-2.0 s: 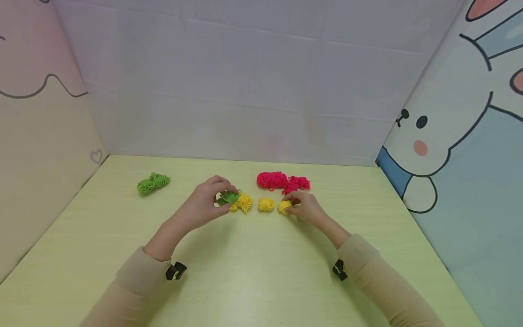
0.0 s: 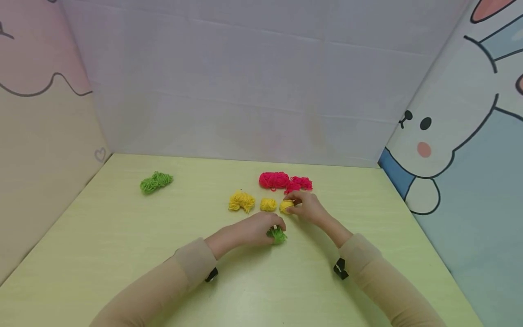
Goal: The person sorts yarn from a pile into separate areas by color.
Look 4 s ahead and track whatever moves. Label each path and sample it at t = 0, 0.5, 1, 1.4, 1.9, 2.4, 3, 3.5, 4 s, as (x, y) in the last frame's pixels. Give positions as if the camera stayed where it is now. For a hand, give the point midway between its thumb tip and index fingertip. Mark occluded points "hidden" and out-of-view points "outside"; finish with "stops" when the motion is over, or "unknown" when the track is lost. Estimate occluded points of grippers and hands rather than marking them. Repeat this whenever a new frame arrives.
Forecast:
left hand: (279, 236) (280, 233) (279, 231) (268, 226) (240, 212) (208, 195) (178, 183) (165, 177) (158, 178)
right hand: (284, 206) (285, 205) (290, 204) (288, 214) (278, 226) (275, 233) (273, 236) stops

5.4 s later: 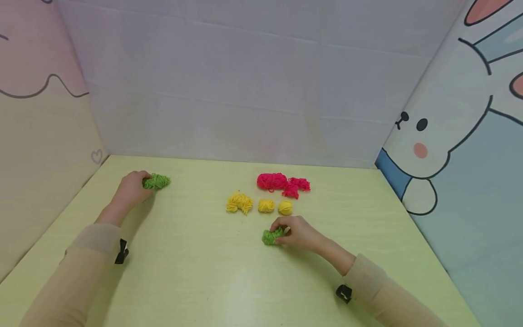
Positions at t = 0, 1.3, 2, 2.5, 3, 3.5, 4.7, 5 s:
round green yarn ball: (150, 183) (177, 186) (203, 195) (224, 203) (239, 217) (249, 228) (252, 235) (251, 236)
left hand: (150, 184) (182, 186) (208, 196) (229, 204) (244, 218) (253, 231) (253, 232) (247, 226)

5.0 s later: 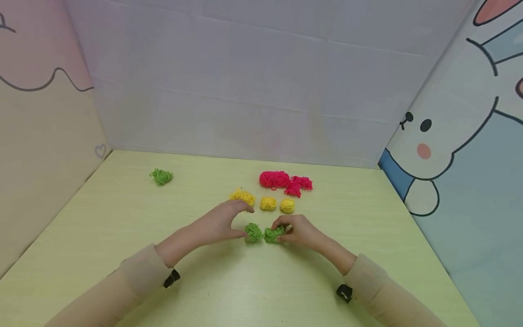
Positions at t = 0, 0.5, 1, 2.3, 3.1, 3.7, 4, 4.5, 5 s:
left hand: (249, 224) (236, 210) (217, 187) (170, 158) (160, 171) (162, 177) (161, 177) (163, 176) (165, 173)

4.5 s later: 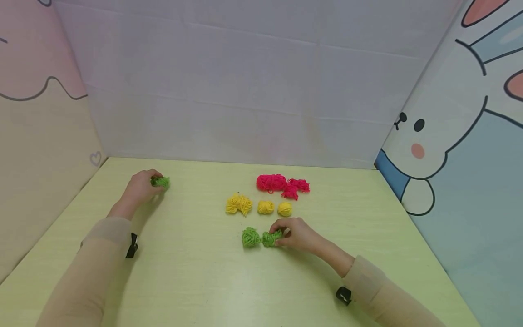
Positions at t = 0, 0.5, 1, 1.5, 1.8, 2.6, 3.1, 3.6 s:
oblong green yarn bundle: (160, 183) (162, 178) (170, 174) (192, 181) (206, 191) (237, 224) (260, 245) hidden
left hand: (161, 182) (163, 179) (172, 176) (193, 183) (207, 194) (237, 228) (258, 249) unknown

